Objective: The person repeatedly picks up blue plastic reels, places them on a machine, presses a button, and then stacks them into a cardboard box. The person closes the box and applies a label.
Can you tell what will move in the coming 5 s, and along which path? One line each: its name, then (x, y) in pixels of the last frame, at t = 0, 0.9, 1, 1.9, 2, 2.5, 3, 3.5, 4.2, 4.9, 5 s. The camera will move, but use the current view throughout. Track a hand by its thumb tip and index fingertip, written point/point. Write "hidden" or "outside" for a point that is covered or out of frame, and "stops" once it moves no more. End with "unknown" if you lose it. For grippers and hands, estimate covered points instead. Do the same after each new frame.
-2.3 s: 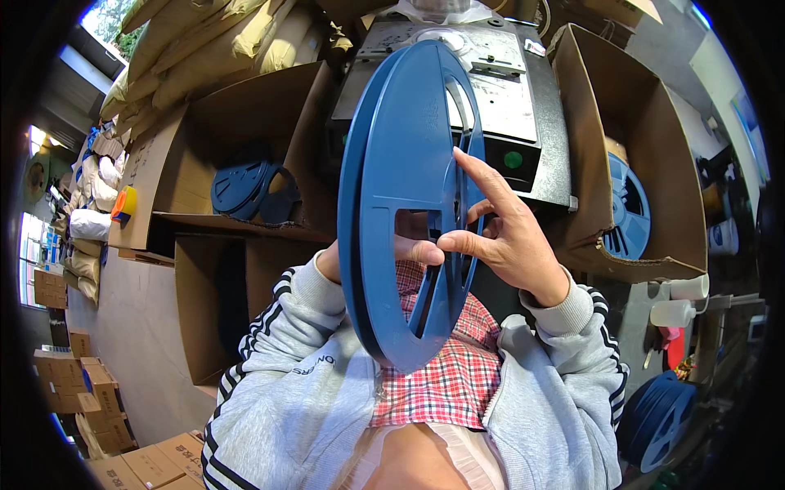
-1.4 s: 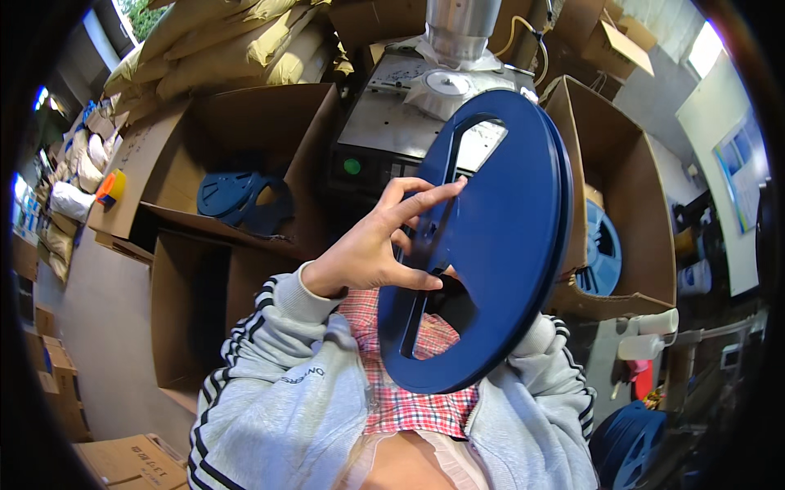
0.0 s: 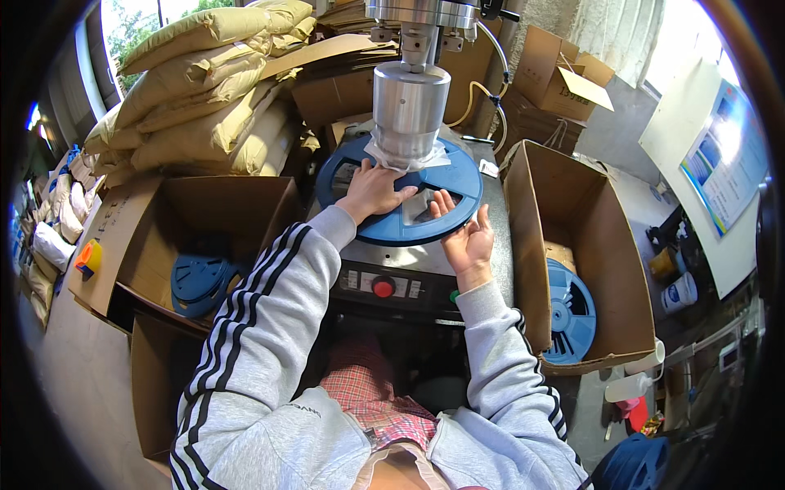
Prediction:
blue plastic reel half with hub: hidden hidden hidden hidden hidden (278, 284) (193, 211) (166, 234) (201, 291) (331, 344) (324, 350)
flat blue plastic reel half: hidden hidden hidden hidden hidden hidden hidden (549, 311) (554, 309) (380, 359) (370, 363)
left hand: (413, 195)/(403, 175) (388, 181)/(391, 165) (355, 188)/(356, 159) (254, 259)/(245, 258) (261, 281)/(254, 275) (261, 289)/(266, 262) (197, 227)/(201, 181) (163, 249)/(159, 206) (215, 319)/(212, 252) (386, 383)/(385, 301) (387, 386)/(384, 308)
right hand: (488, 204)/(454, 191) (424, 196)/(418, 180) (447, 205)/(457, 179) (501, 320)/(504, 306) (495, 331)/(498, 316) (509, 352)/(512, 338) (531, 326)/(532, 311) (554, 293)/(565, 286) (550, 328)/(535, 299) (388, 401)/(400, 292) (379, 400)/(386, 299)

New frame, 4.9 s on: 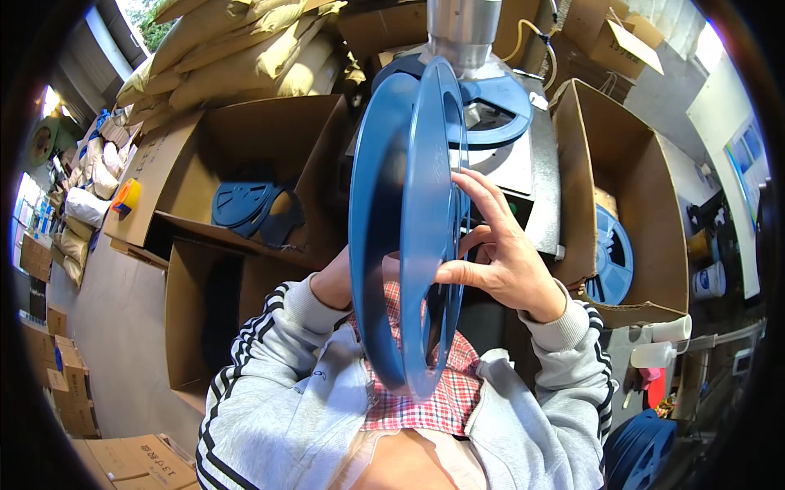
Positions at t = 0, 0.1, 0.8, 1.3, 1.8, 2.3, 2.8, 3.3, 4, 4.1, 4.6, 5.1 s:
blue plastic reel: (485, 104) (485, 104) (485, 104) (485, 104) (446, 98) (451, 103) (584, 292) (584, 402) (606, 377) stops
blue plastic reel half with hub: (380, 230) (372, 238) (369, 240) (375, 240) (258, 224) (238, 222) (238, 191) (277, 172) (419, 217) (419, 195) (450, 107) (450, 104)
flat blue plastic reel half: (435, 227) (424, 236) (424, 242) (413, 239) (253, 215) (239, 212) (254, 195) (303, 179) hidden hidden hidden hidden
left hand: (434, 274)/(437, 191) (435, 277)/(436, 200) (440, 283)/(453, 214) (428, 283)/(437, 216) (261, 245)/(280, 166) (229, 240)/(248, 166) (270, 190)/(283, 124) (305, 189)/(307, 115) (398, 247)/(423, 173) (407, 217)/(431, 151) (453, 118)/(451, 95) (459, 113)/(451, 93)
right hand: (436, 289)/(453, 179) (427, 288)/(438, 189) (439, 284)/(450, 190) (424, 278)/(439, 187) (491, 118)/(489, 93) (495, 106)/(488, 100) (607, 328)/(633, 297) (576, 426)/(593, 418) (476, 231)/(445, 207) (477, 205)/(445, 186) (505, 126)/(481, 119) (527, 152)/(497, 139)

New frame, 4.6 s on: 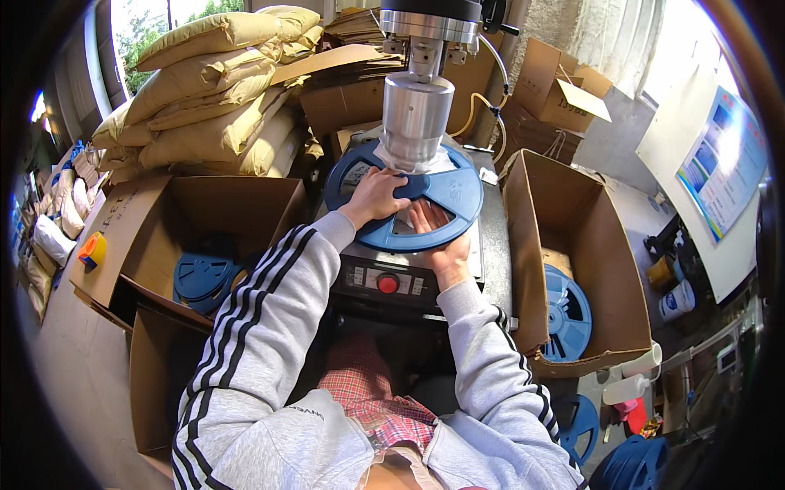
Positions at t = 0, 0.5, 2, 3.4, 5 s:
blue plastic reel half with hub: hidden hidden (269, 293) (199, 254) (285, 343)
flat blue plastic reel half: (563, 314) (563, 314) (563, 314) (563, 314) (349, 338)
left hand: (406, 205)/(405, 181) (412, 200)/(404, 179) (274, 293)/(271, 283) (209, 279)/(210, 227) (344, 382)/(347, 303)
right hand: (456, 210)/(433, 204) (477, 232)/(449, 222) (509, 347)/(516, 333) (574, 277)/(580, 267) (364, 387)/(368, 296)

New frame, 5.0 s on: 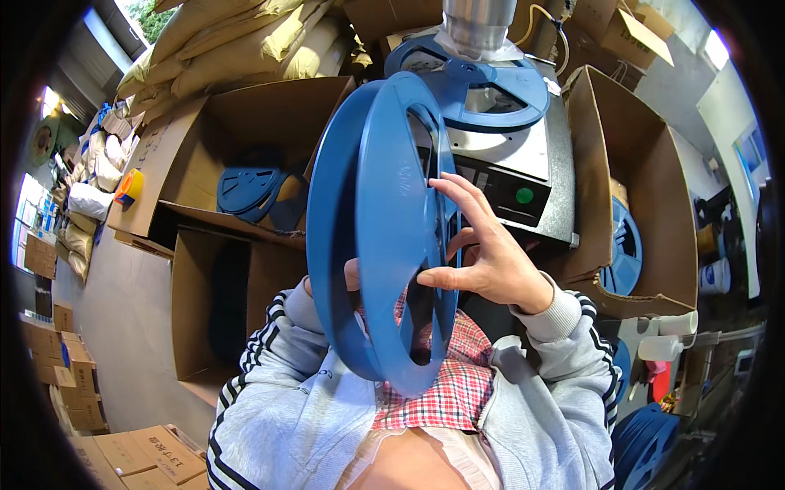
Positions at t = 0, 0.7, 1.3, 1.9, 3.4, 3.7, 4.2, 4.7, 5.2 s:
blue plastic reel half with hub: (469, 81) (469, 81) (469, 81) (469, 81) (644, 264) (626, 389) (613, 373) stops
blue plastic reel half with hub: (337, 233) (350, 233) (363, 239) (354, 239) (237, 192) (263, 169) (318, 164) (450, 175) (467, 87)
flat blue plastic reel half: (408, 233) (415, 235) (423, 241) (415, 237) (236, 192) (262, 168) (316, 164) hidden hidden
left hand: (405, 279)/(411, 188) (437, 269)/(447, 201) (440, 273)/(453, 210) (425, 285)/(442, 201) (259, 226)/(272, 183) (318, 237)/(322, 194) (378, 238)/(366, 126) (434, 192)/(460, 132) (471, 98)/(467, 74)
right hand: (426, 287)/(437, 180) (437, 279)/(453, 190) (445, 289)/(459, 194) (433, 284)/(450, 191) (643, 324)/(679, 297) (615, 398)/(630, 402) (595, 319)/(606, 310) (506, 188)/(478, 174) (533, 117)/(507, 100)

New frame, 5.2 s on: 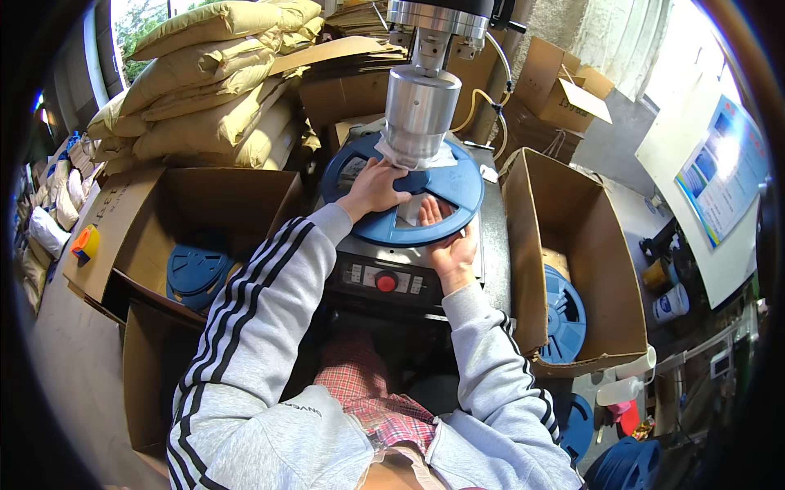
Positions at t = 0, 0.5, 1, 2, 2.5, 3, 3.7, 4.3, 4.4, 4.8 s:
blue plastic reel half with hub: hidden hidden hidden (262, 282) (252, 270) (176, 206) (305, 279) (237, 294) (259, 315) (313, 347)
flat blue plastic reel half: (561, 315) (561, 315) (561, 315) (561, 315) (561, 315) (561, 315) (556, 298) (622, 251) (574, 263) (374, 347)
left hand: (405, 198)/(403, 173) (414, 188)/(404, 169) (311, 263)/(294, 222) (275, 278)/(260, 270) (251, 276)/(245, 248) (176, 206)/(184, 190) (280, 311)/(309, 240) (277, 352)/(266, 237) (305, 373)/(299, 253) (378, 393)/(385, 311)
right hand: (465, 212)/(440, 198) (473, 228)/(443, 220) (464, 295)/(484, 280) (504, 354)/(506, 347) (492, 368)/(493, 361) (511, 353)/(511, 345) (536, 336)/(533, 298) (596, 268)/(640, 244) (558, 296)/(611, 247) (387, 396)/(412, 303)

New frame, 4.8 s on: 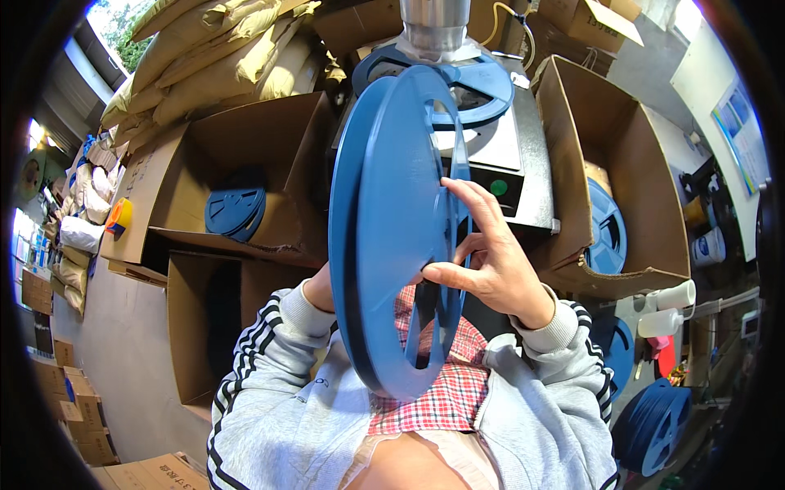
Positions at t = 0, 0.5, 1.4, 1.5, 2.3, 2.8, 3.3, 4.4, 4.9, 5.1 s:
blue plastic reel half with hub: (454, 83) (454, 83) (454, 83) (454, 83) (433, 84) (461, 160) (650, 356) (614, 351) stops
blue plastic reel half with hub: (350, 233) (363, 234) (405, 235) (399, 235) (244, 233) (216, 237) (256, 189) (424, 146) (436, 88) (433, 87)
flat blue plastic reel half: (415, 233) (425, 233) (443, 237) (439, 237) (252, 234) (216, 240) (250, 189) hidden hidden hidden
left hand: (419, 274)/(424, 192) (426, 272)/(436, 211) (444, 276)/(451, 224) (441, 277)/(448, 224) (234, 251)/(253, 189) (193, 257)/(209, 198) (326, 247)/(329, 204) (419, 161)/(431, 107) (443, 96)/(435, 80) (443, 95)/(431, 77)
right hand: (429, 280)/(452, 181) (438, 263)/(455, 183) (449, 270)/(458, 193) (446, 270)/(457, 191) (473, 102)/(466, 72) (501, 166)/(489, 124) (636, 373)/(656, 377) (486, 147)/(458, 137) (495, 117)/(474, 103) (504, 132)/(483, 124)

